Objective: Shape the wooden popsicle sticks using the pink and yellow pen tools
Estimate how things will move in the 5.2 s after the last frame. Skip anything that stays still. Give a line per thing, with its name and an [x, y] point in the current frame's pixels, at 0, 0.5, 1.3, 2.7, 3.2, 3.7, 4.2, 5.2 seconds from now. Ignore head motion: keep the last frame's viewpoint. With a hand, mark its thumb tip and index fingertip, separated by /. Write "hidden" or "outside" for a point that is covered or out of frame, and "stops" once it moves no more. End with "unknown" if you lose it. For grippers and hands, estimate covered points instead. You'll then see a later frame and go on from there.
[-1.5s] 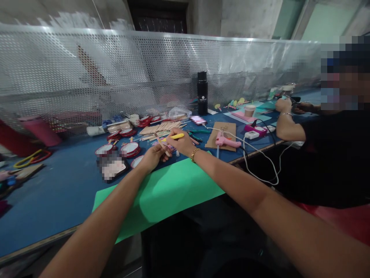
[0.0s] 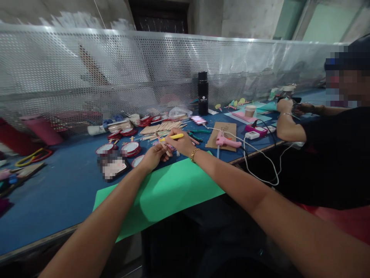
yellow marker pen: [173, 137] [175, 136] [175, 135] [176, 135] [181, 132] [180, 137] [179, 137] [174, 137]
right hand: [168, 138]/[171, 140] [168, 137]/[171, 139] [168, 137]/[171, 139] [171, 135]/[172, 138] [175, 133]/[175, 133] [175, 138]/[172, 136] [173, 139]/[173, 137] [169, 137]/[171, 139]

